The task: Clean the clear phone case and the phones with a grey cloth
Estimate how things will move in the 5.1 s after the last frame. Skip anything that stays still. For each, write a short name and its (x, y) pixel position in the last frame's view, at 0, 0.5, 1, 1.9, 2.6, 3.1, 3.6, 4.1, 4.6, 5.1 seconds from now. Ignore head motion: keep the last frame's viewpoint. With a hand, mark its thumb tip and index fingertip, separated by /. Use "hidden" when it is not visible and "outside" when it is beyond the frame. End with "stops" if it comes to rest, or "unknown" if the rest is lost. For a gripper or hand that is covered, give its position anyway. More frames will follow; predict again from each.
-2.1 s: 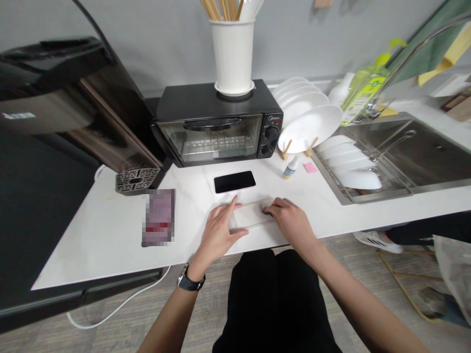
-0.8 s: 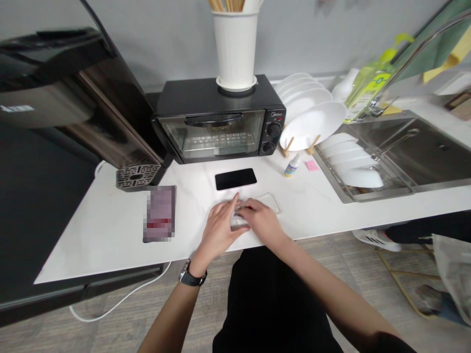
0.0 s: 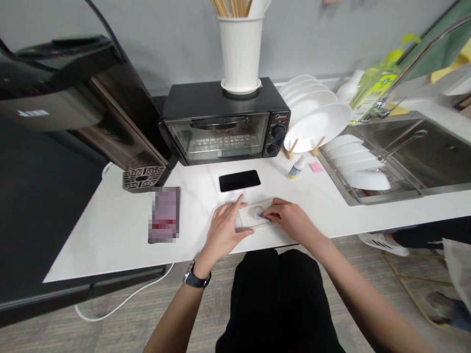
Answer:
clear phone case: (256, 214) (258, 213) (259, 213) (253, 206) (253, 213) (252, 211) (253, 212) (250, 212) (253, 215) (255, 197)
grey cloth: (260, 212) (257, 207) (294, 215) (238, 219) (237, 230) (235, 226) (236, 227) (263, 203) (271, 204) (247, 208)
left hand: (251, 230)/(244, 193) (250, 229)/(244, 193) (249, 223)/(243, 203) (238, 222)/(243, 227) (237, 223)/(248, 216) (235, 222)/(244, 220) (236, 222)/(247, 218) (238, 220)/(247, 216) (247, 219)/(249, 220) (245, 212)/(258, 200)
right hand: (267, 213)/(263, 217) (261, 213)/(259, 218) (299, 215)/(295, 209) (252, 225)/(241, 215) (251, 231)/(238, 221) (248, 229)/(235, 217) (250, 228)/(240, 213) (270, 213)/(261, 194) (277, 208)/(268, 192) (259, 215)/(245, 208)

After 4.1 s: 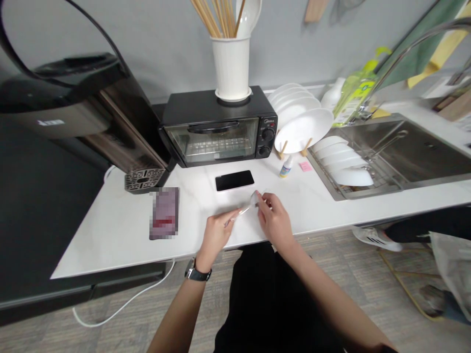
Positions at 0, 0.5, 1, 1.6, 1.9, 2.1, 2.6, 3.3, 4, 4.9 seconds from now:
clear phone case: (244, 209) (247, 211) (249, 194) (241, 196) (245, 191) (243, 197) (247, 195) (246, 190) stops
grey cloth: (255, 199) (262, 200) (240, 204) (247, 182) (239, 208) (252, 181) (237, 216) (236, 211) stops
left hand: (233, 217)/(242, 213) (241, 215)/(243, 216) (240, 209)/(252, 197) (236, 203)/(245, 191) (236, 207)/(247, 194) (237, 204)/(248, 192) (241, 210)/(249, 199) (241, 208)/(249, 196) (239, 206)/(247, 202) (238, 207)/(249, 196)
right hand: (261, 208)/(253, 191) (268, 204)/(259, 189) (252, 210)/(239, 204) (252, 187)/(242, 186) (246, 207)/(236, 203) (257, 182)/(246, 178) (247, 210)/(235, 208) (246, 209)/(233, 204) (246, 206)/(234, 203) (244, 209)/(230, 205)

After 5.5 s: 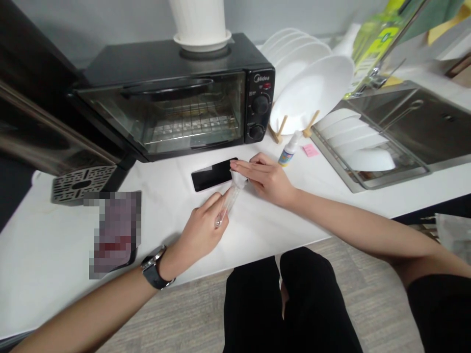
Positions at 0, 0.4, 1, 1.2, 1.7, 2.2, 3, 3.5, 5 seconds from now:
clear phone case: (230, 200) (228, 202) (230, 191) (233, 189) (235, 190) (229, 198) (235, 190) stops
grey cloth: (239, 178) (234, 184) (225, 207) (222, 218) (223, 231) (238, 174) (220, 227) (223, 228) (226, 212)
left hand: (223, 208)/(236, 188) (223, 208)/(234, 199) (223, 210)/(228, 208) (222, 213)/(229, 213) (228, 214)/(238, 199) (222, 209)/(235, 188) (228, 214)/(236, 210) (228, 215)/(237, 208) (223, 211)/(229, 208)
right hand: (247, 173)/(226, 164) (243, 181)/(222, 169) (235, 203)/(212, 196) (233, 210)/(209, 209) (233, 220)/(211, 225) (254, 171)/(228, 159) (233, 217)/(208, 215) (233, 218)/(209, 223) (240, 199)/(212, 200)

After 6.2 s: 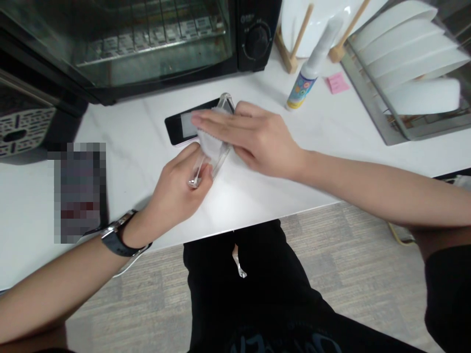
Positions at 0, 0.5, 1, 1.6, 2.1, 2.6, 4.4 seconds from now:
clear phone case: (211, 145) (213, 146) (216, 143) (219, 139) (210, 155) (211, 156) hidden
grey cloth: (210, 143) (219, 128) (201, 191) (193, 188) (213, 133) (217, 127) (202, 162)
right hand: (231, 134)/(192, 122) (236, 124)/(199, 108) (217, 174)/(176, 179) (221, 168)/(159, 165) (240, 134)/(184, 105) (241, 134)/(189, 106) (228, 156)/(174, 151)

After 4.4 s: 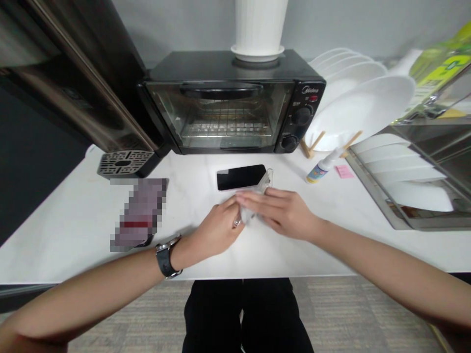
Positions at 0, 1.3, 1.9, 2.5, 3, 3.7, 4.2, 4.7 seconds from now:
clear phone case: hidden (252, 192) (260, 187) (258, 192) (261, 188) (263, 186) (258, 197) (256, 193)
grey cloth: (248, 210) (261, 182) (268, 194) (266, 199) (267, 172) (275, 189) (266, 209) (270, 204)
right hand: (264, 209)/(237, 201) (274, 176)/(249, 159) (272, 197)/(261, 179) (270, 201)/(259, 181) (277, 190)/(261, 168) (275, 193)/(258, 174) (271, 199)/(262, 182) (270, 199)/(260, 180)

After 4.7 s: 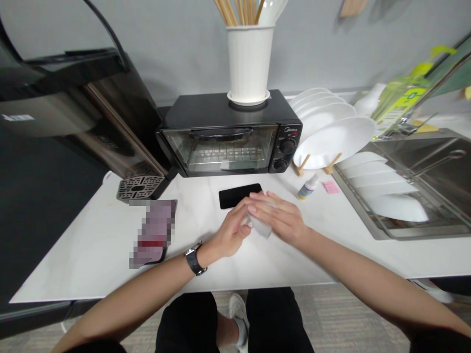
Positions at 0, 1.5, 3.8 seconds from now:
clear phone case: (252, 217) (255, 210) (254, 205)
grey cloth: (261, 227) (268, 208) (266, 191)
left hand: (248, 234)/(267, 202) (251, 234)/(265, 199) (254, 209)/(258, 194)
right hand: (262, 220)/(252, 211) (264, 215)/(257, 202) (273, 193)/(254, 181)

